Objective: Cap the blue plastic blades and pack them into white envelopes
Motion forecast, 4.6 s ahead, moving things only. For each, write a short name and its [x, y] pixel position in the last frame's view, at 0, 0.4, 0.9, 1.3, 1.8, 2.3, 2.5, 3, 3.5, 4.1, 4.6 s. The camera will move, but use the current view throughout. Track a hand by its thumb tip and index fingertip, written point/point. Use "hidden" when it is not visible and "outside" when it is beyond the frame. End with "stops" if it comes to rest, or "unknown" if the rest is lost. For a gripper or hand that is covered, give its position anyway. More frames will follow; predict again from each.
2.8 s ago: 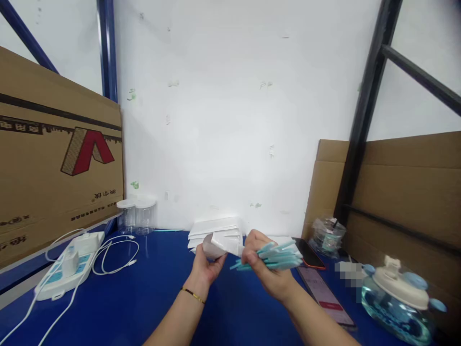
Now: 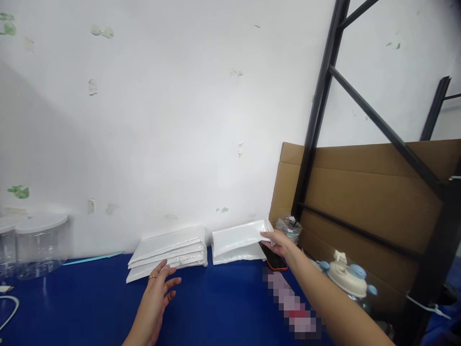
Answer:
white padded envelope: [241, 237] [238, 247] [243, 247] stops
white padded envelope: [169, 242] [169, 242] [164, 247] [174, 290] [179, 284] [167, 267] [156, 259] outside [70, 344] stops
left hand: [171, 264]/[168, 259] [172, 267]/[169, 266] [161, 262]/[166, 263] [154, 262]/[143, 256] [170, 254]/[148, 238] [178, 237]/[152, 200] [166, 225]/[143, 185] [135, 342]/[154, 276] [197, 292]/[195, 295] [185, 278]/[185, 278] [201, 290]/[199, 293]
right hand: [257, 235]/[257, 229] [241, 235]/[241, 227] [197, 241]/[193, 243] [218, 298]/[213, 277] [211, 334]/[215, 274] [207, 320]/[206, 287] [207, 324]/[206, 288] [238, 273]/[232, 271] [235, 278]/[230, 278] [238, 268]/[235, 271] [233, 282]/[233, 285]

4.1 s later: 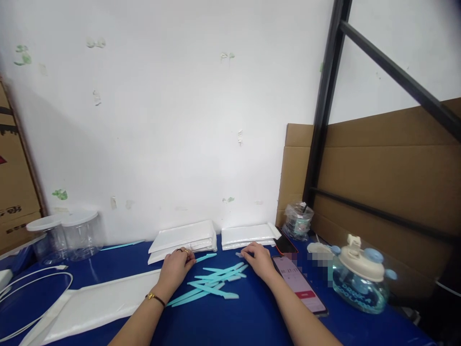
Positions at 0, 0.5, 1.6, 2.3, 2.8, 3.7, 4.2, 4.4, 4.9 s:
left hand: [194, 260]/[194, 260] [208, 270]/[207, 273] [204, 263]/[203, 266] [210, 272]/[211, 274] [202, 272]/[204, 268] [193, 264]/[193, 263] [202, 274]/[200, 275] [194, 266]/[192, 264] [204, 279]/[203, 282]
right hand: [243, 252]/[241, 255] [238, 264]/[238, 267] [240, 263]/[242, 264] [239, 279]/[242, 278] [232, 278]/[235, 277] [241, 257]/[240, 258] [229, 276]/[232, 277] [240, 261]/[243, 262] [219, 279]/[223, 284]

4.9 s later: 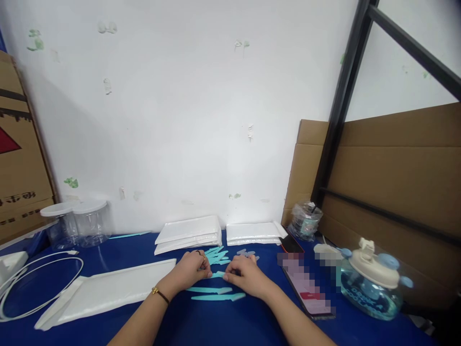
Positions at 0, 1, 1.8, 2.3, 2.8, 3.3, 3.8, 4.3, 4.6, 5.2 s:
blue plastic blade: [219, 297] [219, 297] [212, 269] [213, 275] [213, 277] [213, 266] [213, 257] [215, 262] [221, 294] [214, 301]
small clear blade cap: hidden hidden hidden hidden [232, 268] [232, 267] [238, 250] [232, 258] [237, 290] [236, 300]
left hand: [210, 273]/[209, 275] [207, 264]/[206, 265] [208, 272]/[207, 258] [213, 278]/[212, 251] [209, 277]/[208, 275] [208, 257]/[208, 264] [207, 252]/[204, 261] [211, 258]/[207, 267] [214, 290]/[213, 295] [201, 267]/[203, 265]
right hand: [225, 274]/[229, 278] [237, 262]/[242, 266] [247, 270]/[247, 259] [238, 271]/[231, 255] [236, 268]/[237, 267] [238, 265]/[236, 268] [241, 252]/[241, 249] [232, 263]/[231, 258] [240, 281]/[238, 275] [255, 276]/[251, 278]

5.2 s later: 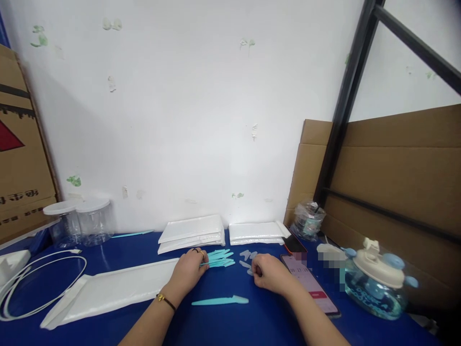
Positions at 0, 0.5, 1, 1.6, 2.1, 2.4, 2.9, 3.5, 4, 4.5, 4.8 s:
blue plastic blade: [218, 264] [213, 271] [222, 275] [220, 290] stops
blue plastic blade: hidden hidden hidden [213, 271] [218, 265] [221, 271] [216, 283] stops
blue plastic blade: hidden hidden hidden hidden hidden hidden [216, 271] [218, 264] [222, 262] [225, 277] [225, 277]
small clear blade cap: [251, 272] [241, 256] [234, 274] [240, 288] stops
small clear blade cap: hidden hidden hidden [249, 272] [237, 264] [234, 270] [233, 278] [233, 278] [233, 278] hidden hidden
small clear blade cap: hidden hidden hidden hidden hidden hidden [245, 264] [242, 255] [237, 261] [239, 284] [239, 284]
left hand: [206, 266]/[207, 265] [214, 263]/[214, 266] [219, 276]/[219, 278] [204, 270]/[205, 271] [212, 266]/[211, 269] [215, 269]/[215, 273] [205, 274]/[207, 271] [206, 257]/[206, 265] [212, 261]/[211, 268] [205, 265]/[208, 262] [209, 269]/[213, 262]
right hand: [260, 275]/[256, 277] [245, 256]/[244, 258] [239, 271]/[237, 274] [257, 273]/[254, 274] [242, 264]/[240, 267] [237, 271]/[235, 274] [251, 264]/[249, 264] [246, 255]/[246, 255] [239, 264]/[240, 261] [264, 256]/[259, 254] [263, 264]/[261, 264]

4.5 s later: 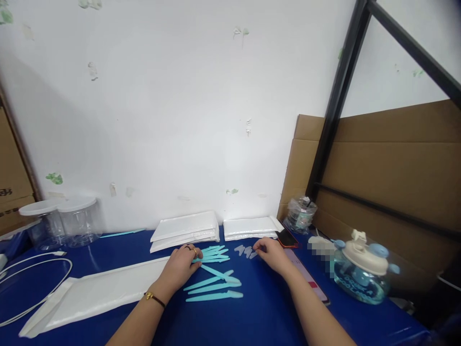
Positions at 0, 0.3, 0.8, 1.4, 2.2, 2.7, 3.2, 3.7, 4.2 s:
blue plastic blade: [211, 259] [211, 260] [215, 269] [219, 262] [219, 272] [219, 272] [219, 272] hidden hidden
blue plastic blade: hidden hidden hidden hidden [214, 258] [213, 253] [220, 258] [217, 275] [217, 275]
small clear blade cap: [254, 254] [253, 257] [241, 253] [234, 260] [236, 270] [236, 270] [236, 270] hidden hidden
small clear blade cap: hidden hidden hidden hidden [246, 254] [237, 250] [234, 255] [237, 277] hidden
left hand: [199, 263]/[202, 259] [203, 266]/[207, 259] [209, 267]/[208, 266] [212, 264]/[209, 267] [203, 261]/[204, 260] [204, 251]/[203, 259] [209, 253]/[207, 263] [201, 259]/[205, 255] [199, 257]/[201, 261]
right hand: [258, 251]/[253, 249] [257, 259]/[255, 259] [245, 254]/[244, 257] [238, 261]/[239, 263] [254, 254]/[250, 254] [242, 249]/[241, 251] [238, 256]/[237, 255] [251, 249]/[246, 248] [250, 252]/[248, 255]

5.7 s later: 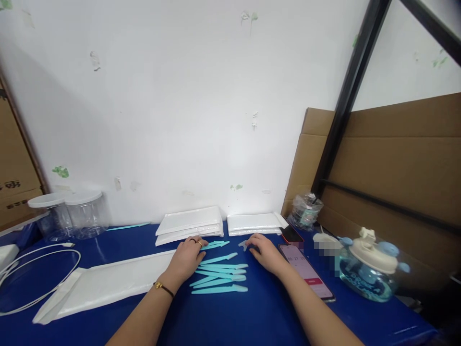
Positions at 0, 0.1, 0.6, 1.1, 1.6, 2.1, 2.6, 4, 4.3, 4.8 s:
blue plastic blade: [213, 246] [214, 246] [220, 249] [222, 250] [222, 253] [219, 255] [219, 255] hidden hidden hidden
blue plastic blade: hidden hidden hidden hidden hidden [210, 251] [207, 255] [224, 253] [224, 257] hidden
small clear blade cap: [245, 246] [245, 247] [242, 244] [237, 249] [234, 252] hidden hidden hidden hidden hidden
small clear blade cap: hidden hidden hidden hidden hidden [243, 250] [244, 257] [239, 249] [233, 256] hidden
left hand: [204, 252]/[209, 247] [203, 252]/[208, 248] [206, 246]/[206, 253] [207, 246]/[207, 254] [210, 248]/[210, 256] [200, 252]/[203, 250] [196, 258]/[201, 255] [212, 255]/[214, 255] [216, 258]/[218, 258] [223, 291]/[222, 258]
right hand: [253, 248]/[245, 247] [252, 250]/[245, 249] [246, 245]/[245, 249] [240, 250]/[239, 250] [239, 251]/[236, 251] [248, 250]/[243, 250] [249, 261]/[246, 258] [241, 249]/[237, 251] [236, 256]/[231, 256] [227, 297]/[223, 255]

